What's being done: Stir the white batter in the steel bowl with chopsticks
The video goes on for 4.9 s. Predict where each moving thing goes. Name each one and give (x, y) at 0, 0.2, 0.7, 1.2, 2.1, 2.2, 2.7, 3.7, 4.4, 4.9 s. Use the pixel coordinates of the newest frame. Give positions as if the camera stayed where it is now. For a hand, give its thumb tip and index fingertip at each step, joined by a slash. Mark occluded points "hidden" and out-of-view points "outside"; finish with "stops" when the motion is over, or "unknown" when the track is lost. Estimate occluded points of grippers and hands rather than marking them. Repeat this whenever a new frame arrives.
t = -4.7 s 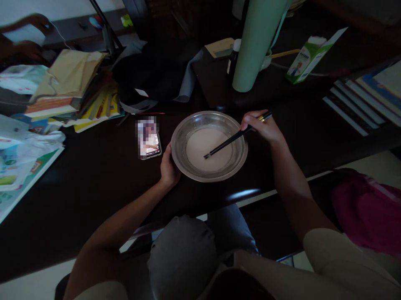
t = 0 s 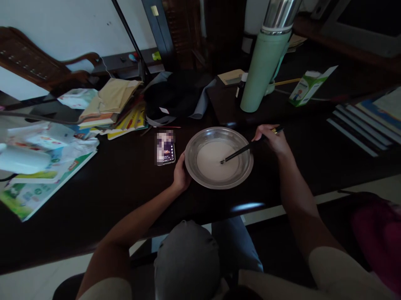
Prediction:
pair of black chopsticks: (252, 145) (243, 147) (249, 143) (252, 146) (242, 148) (246, 144) (248, 148) (245, 145) (243, 145) (249, 145)
right hand: (256, 127)/(254, 139) (250, 133)/(249, 142) (254, 128)/(252, 139) (255, 128)/(253, 141) (249, 133)/(247, 144) (252, 130)/(250, 141) (252, 130)/(251, 142) (251, 131)/(249, 142) (249, 133)/(247, 143) (254, 129)/(252, 141)

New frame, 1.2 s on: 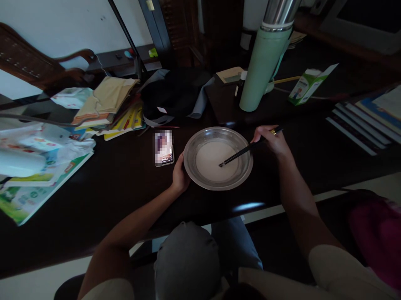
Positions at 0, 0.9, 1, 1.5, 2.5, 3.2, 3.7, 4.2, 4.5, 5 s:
pair of black chopsticks: (251, 147) (242, 148) (246, 144) (248, 148) (245, 145) (242, 146) (249, 145) (246, 149) (249, 147) (242, 149)
right hand: (255, 128)/(253, 141) (248, 134)/(247, 144) (252, 130)/(250, 141) (252, 131)/(250, 142) (251, 131)/(249, 142) (248, 134)/(246, 143) (253, 129)/(251, 141) (250, 133)/(249, 143) (252, 129)/(251, 142) (248, 135)/(246, 144)

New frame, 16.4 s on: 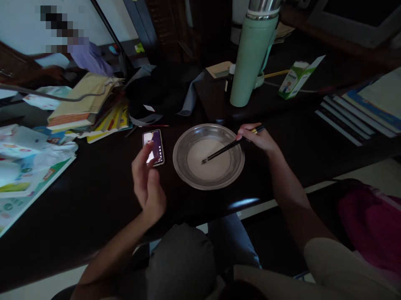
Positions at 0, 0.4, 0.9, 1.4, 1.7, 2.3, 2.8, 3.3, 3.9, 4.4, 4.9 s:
pair of black chopsticks: (233, 145) (233, 141) (239, 140) (238, 146) (241, 140) (232, 145) (234, 143) (236, 139) (231, 142) (236, 139) (241, 141)
left hand: (154, 161)/(145, 143) (168, 150)/(175, 145) (173, 152)/(186, 154) (172, 152)/(184, 154) (173, 152)/(183, 153) (174, 152)/(183, 152) (174, 154)/(175, 144) (175, 155)/(179, 147) stops
right hand: (238, 130)/(237, 139) (239, 129)/(238, 138) (242, 125)/(241, 136) (240, 129)/(240, 140) (244, 123)/(242, 136) (238, 130)/(236, 139) (238, 128)/(237, 139) (241, 125)/(240, 136) (237, 130)/(236, 138) (241, 126)/(240, 136) (243, 124)/(242, 137)

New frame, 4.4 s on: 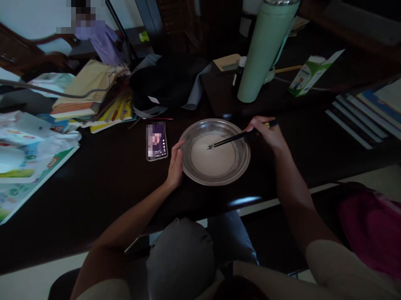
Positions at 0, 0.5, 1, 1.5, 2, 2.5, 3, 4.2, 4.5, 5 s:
pair of black chopsticks: (242, 135) (248, 137) (240, 143) (238, 137) (246, 135) (245, 140) (239, 140) (241, 135) (239, 139) (244, 133)

